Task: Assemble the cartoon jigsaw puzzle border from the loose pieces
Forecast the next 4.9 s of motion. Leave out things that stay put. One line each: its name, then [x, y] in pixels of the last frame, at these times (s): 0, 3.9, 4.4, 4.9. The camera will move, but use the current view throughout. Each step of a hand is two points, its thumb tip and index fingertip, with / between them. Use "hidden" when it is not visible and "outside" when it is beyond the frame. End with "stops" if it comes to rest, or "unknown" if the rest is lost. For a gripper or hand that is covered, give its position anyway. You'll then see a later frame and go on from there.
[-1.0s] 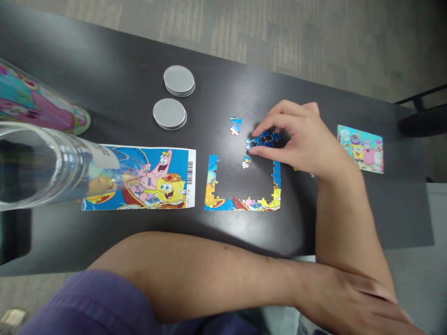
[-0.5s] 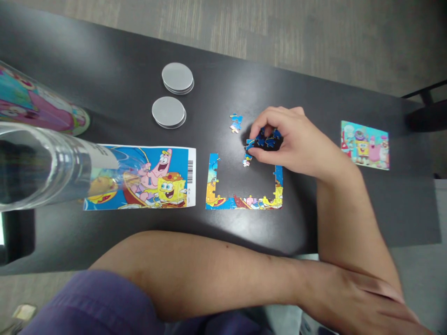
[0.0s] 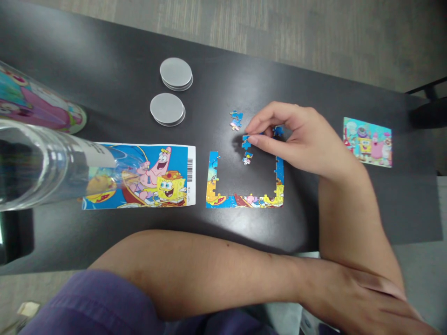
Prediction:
blue edge puzzle piece with fishing rod tip: [246, 142] [220, 159] stops
blue puzzle piece with thin line: [237, 115] [240, 118] [245, 119] [258, 122]
right hand: [243, 143]/[244, 138] [245, 122]/[239, 120] [251, 125]/[247, 124] [258, 120]/[257, 111]

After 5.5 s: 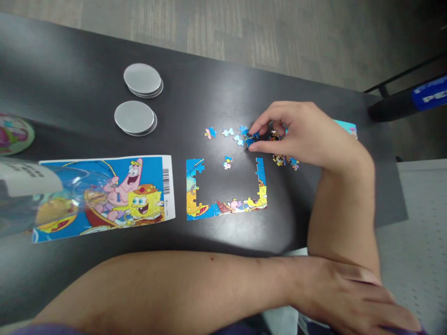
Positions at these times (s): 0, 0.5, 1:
blue puzzle piece with yellow stripe: [249, 141] [248, 148] [248, 152]
right hand: [250, 147]/[253, 141] [248, 155]/[251, 146] [256, 156]/[250, 151]

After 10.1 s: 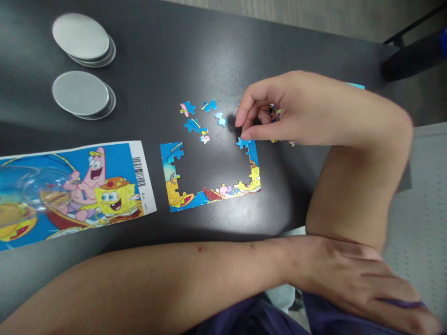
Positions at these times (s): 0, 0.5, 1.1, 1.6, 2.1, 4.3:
puzzle piece with Patrick's eyes and hat: [205, 136] [205, 136] [205, 136] [202, 135] [223, 132] [223, 147]
left hand: [379, 291]/[398, 321] [383, 289]/outside [378, 285]/[417, 331] unknown
right hand: [241, 139]/[241, 132] [245, 142]/[242, 129] [238, 132]/[240, 122] [197, 148]/[208, 132] [225, 135]/[224, 130] [195, 119]/[195, 120]

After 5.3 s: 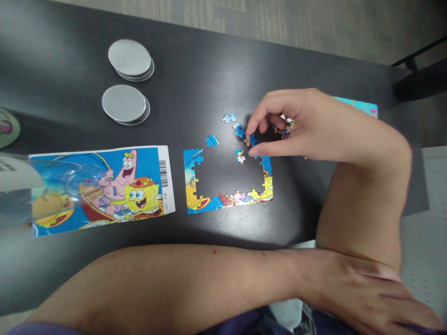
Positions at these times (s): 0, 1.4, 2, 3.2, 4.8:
blue and pink puzzle piece: [251, 140] [240, 152] [239, 152] [237, 151] [242, 154]
puzzle piece with Patrick's eyes and hat: [240, 155] [240, 155] [240, 155] [230, 153] [234, 154]
left hand: [385, 307]/outside [396, 303]/outside [397, 301]/[392, 326] [392, 303]/outside [400, 312]/outside
right hand: [250, 153]/[250, 140] [236, 152]/[237, 151] [238, 151]/[236, 151] [231, 158]/[236, 149] [243, 127]/[241, 127]

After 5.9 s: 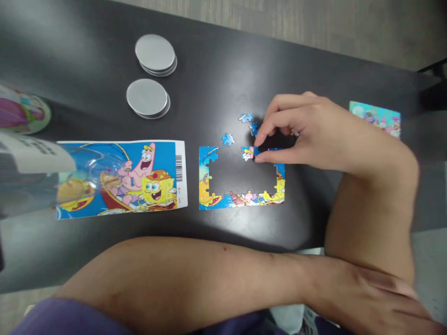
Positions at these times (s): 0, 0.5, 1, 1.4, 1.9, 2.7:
left hand: [396, 333]/outside [405, 325]/outside [408, 326]/outside stops
right hand: [255, 152]/[253, 150] [275, 132]/[280, 131] [283, 144]/[282, 145] [285, 144]/[282, 147] [272, 158]/[272, 155] [275, 158]/[276, 153]

